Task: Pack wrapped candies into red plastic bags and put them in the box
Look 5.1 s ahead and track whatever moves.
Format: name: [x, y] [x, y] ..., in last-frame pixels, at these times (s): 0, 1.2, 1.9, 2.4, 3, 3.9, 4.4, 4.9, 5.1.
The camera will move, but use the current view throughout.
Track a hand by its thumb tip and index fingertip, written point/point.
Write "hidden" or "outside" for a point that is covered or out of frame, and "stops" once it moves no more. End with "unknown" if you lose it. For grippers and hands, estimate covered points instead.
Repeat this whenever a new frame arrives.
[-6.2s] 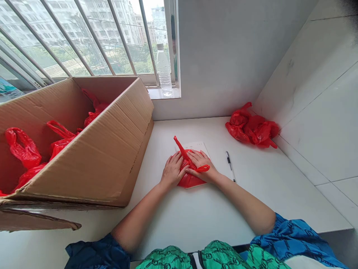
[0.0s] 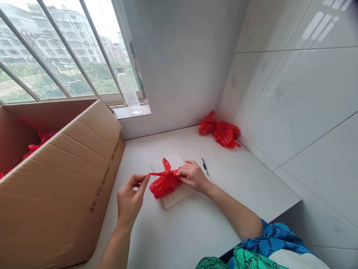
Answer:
red plastic bag of candies: [165, 184] [168, 184] [159, 192] [163, 194] [169, 187] [172, 188] [169, 188] [172, 188] [173, 187]
bunch of red and gold wrapped candies: hidden hidden hidden hidden [172, 187] [173, 183] [171, 182] [171, 181] [171, 179]
left hand: [148, 177]/[145, 179] [158, 185]/[161, 182] [136, 206]/[140, 218] [142, 222]/[145, 230] [163, 194]/[158, 196] [166, 205]/[162, 181] [165, 195]/[160, 183] [161, 190]/[161, 179] [163, 190]/[164, 177]
right hand: [180, 176]/[179, 179] [182, 174]/[183, 176] [175, 188]/[171, 188] [178, 193]/[181, 191] [179, 188]/[179, 174] [190, 183]/[185, 168] [182, 181]/[182, 176] [186, 179]/[182, 174] [187, 174]/[184, 174]

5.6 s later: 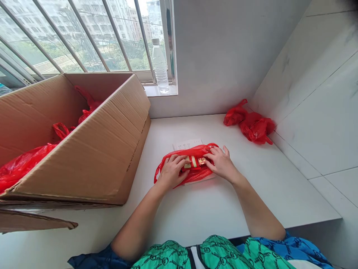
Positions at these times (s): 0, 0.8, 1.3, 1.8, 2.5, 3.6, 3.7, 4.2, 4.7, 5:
red plastic bag of candies: [192, 166] [185, 160] [189, 164] [189, 164] [189, 164] [187, 168] [187, 168] [188, 166] stops
bunch of red and gold wrapped candies: [194, 161] [191, 163] [191, 163] [191, 164] [191, 162] [185, 163] stops
left hand: [188, 169]/[190, 164] [192, 164]/[188, 168] [190, 164]/[189, 164] [188, 162]/[190, 164] [180, 159]/[184, 157] [178, 172]/[176, 167] [179, 172]/[177, 169] [180, 172]/[179, 163] [181, 158]/[178, 155] [181, 158]/[179, 157]
right hand: [207, 161]/[204, 158] [198, 169]/[196, 157] [198, 160]/[196, 157] [196, 163]/[195, 163] [201, 158]/[200, 159] [196, 163]/[189, 156] [196, 163]/[189, 156] [197, 164]/[191, 156] [193, 169]/[189, 162] [195, 167]/[190, 161]

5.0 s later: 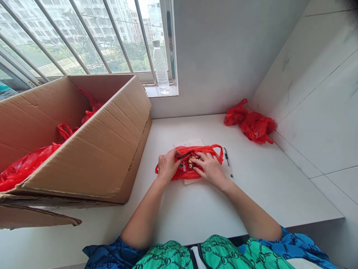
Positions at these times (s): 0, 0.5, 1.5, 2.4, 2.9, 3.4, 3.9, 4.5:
red plastic bag of candies: [189, 163] [190, 162] [190, 162] [191, 151] [191, 157] [190, 163] stops
left hand: [181, 157]/[180, 156] [184, 160]/[187, 161] [163, 152]/[160, 147] [158, 125]/[148, 112] [171, 125]/[180, 121] [191, 148]/[187, 133] [188, 140]/[188, 150] [187, 141]/[192, 139]
right hand: [195, 166]/[191, 160] [198, 157]/[198, 150] [222, 145]/[223, 142] [239, 110]/[236, 109] [186, 142]/[191, 121] [191, 131]/[182, 133] [196, 130]/[186, 135] [192, 142]/[189, 144]

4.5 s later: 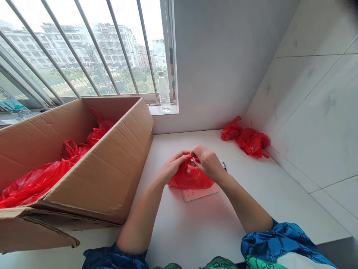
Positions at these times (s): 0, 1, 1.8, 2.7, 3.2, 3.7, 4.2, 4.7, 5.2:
left hand: [189, 156]/[194, 154] [182, 155]/[183, 156] [192, 173]/[187, 161] [188, 174]/[187, 163] stops
right hand: [194, 157]/[191, 159] [204, 163]/[203, 165] [195, 178]/[193, 157] [191, 174]/[189, 162] [191, 174]/[189, 163] [190, 174]/[189, 163] [190, 174]/[189, 164] [190, 174]/[189, 164] [189, 177]/[188, 164]

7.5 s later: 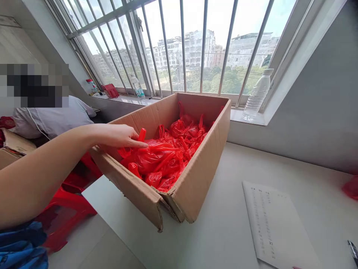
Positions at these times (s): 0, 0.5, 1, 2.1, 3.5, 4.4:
red plastic bag of candies: [150, 156] hidden hidden [169, 155] stops
red plastic bag of candies: [351, 187] [351, 187] [351, 187] [297, 196] [264, 203] [270, 211]

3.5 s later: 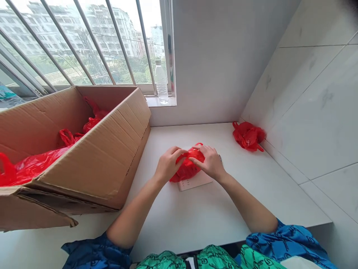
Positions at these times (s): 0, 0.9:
left hand: [186, 157]/[188, 154] [170, 164]/[176, 173]
right hand: [192, 157]/[192, 151] [197, 161]/[194, 160]

